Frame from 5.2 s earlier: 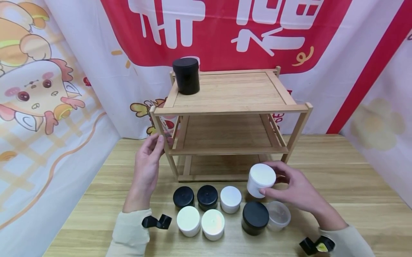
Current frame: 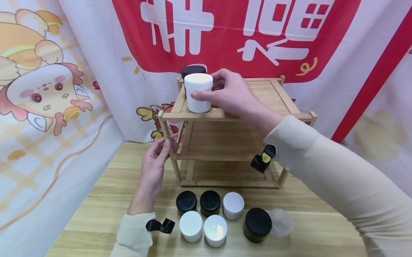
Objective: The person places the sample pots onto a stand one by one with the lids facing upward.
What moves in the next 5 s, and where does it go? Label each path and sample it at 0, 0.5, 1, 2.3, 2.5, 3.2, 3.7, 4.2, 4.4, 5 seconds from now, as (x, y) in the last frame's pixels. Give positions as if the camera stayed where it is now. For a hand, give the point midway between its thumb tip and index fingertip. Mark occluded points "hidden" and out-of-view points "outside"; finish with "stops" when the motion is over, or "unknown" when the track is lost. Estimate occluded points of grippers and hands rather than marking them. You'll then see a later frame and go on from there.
right hand: (198, 88) (193, 94) (192, 95) (268, 146) (271, 161) (269, 193) (269, 205) (271, 215) (272, 217) (272, 220)

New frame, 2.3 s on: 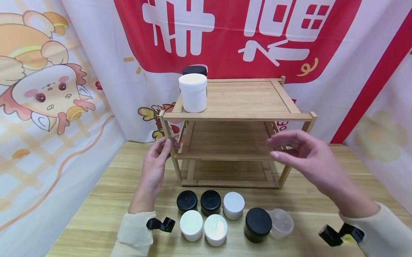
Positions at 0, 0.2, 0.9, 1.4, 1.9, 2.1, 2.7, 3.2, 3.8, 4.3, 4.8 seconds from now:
clear plastic sample pot: (281, 223) (281, 223) (281, 223) (281, 223) (281, 223) (281, 223) (280, 223) (280, 223) (279, 220) (279, 215) (280, 209)
right hand: (267, 146) (271, 161) (269, 193) (269, 205) (271, 215) (272, 217) (272, 220) (273, 220) (272, 219) (272, 213) (273, 207)

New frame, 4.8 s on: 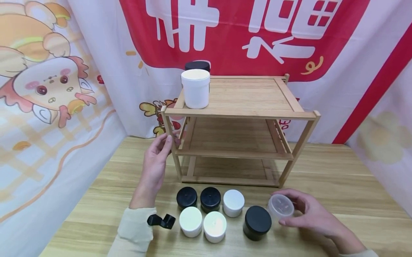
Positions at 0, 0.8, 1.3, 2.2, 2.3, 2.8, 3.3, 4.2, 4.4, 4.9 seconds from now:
clear plastic sample pot: (281, 208) (286, 180) (290, 170) (295, 141) (295, 138) (294, 114) (284, 100) (254, 95) (253, 94) (242, 89)
right hand: (273, 206) (280, 177) (283, 166) (289, 134) (290, 130) (290, 106) (278, 91) (247, 87) (245, 86) (235, 82)

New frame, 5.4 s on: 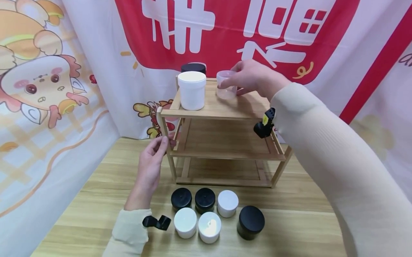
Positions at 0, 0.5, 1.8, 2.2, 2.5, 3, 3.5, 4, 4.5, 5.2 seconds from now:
clear plastic sample pot: (227, 85) (222, 80) (217, 76) stops
right hand: (222, 81) (217, 81) (215, 77) (215, 75) (228, 61) (246, 69) (258, 100) (267, 127) (261, 154) (250, 176)

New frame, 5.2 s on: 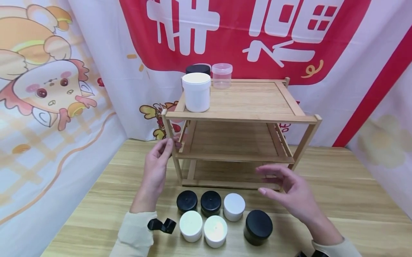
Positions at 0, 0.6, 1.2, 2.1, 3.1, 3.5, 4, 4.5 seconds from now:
right hand: (256, 178) (251, 189) (244, 201) (247, 210) (254, 222) stops

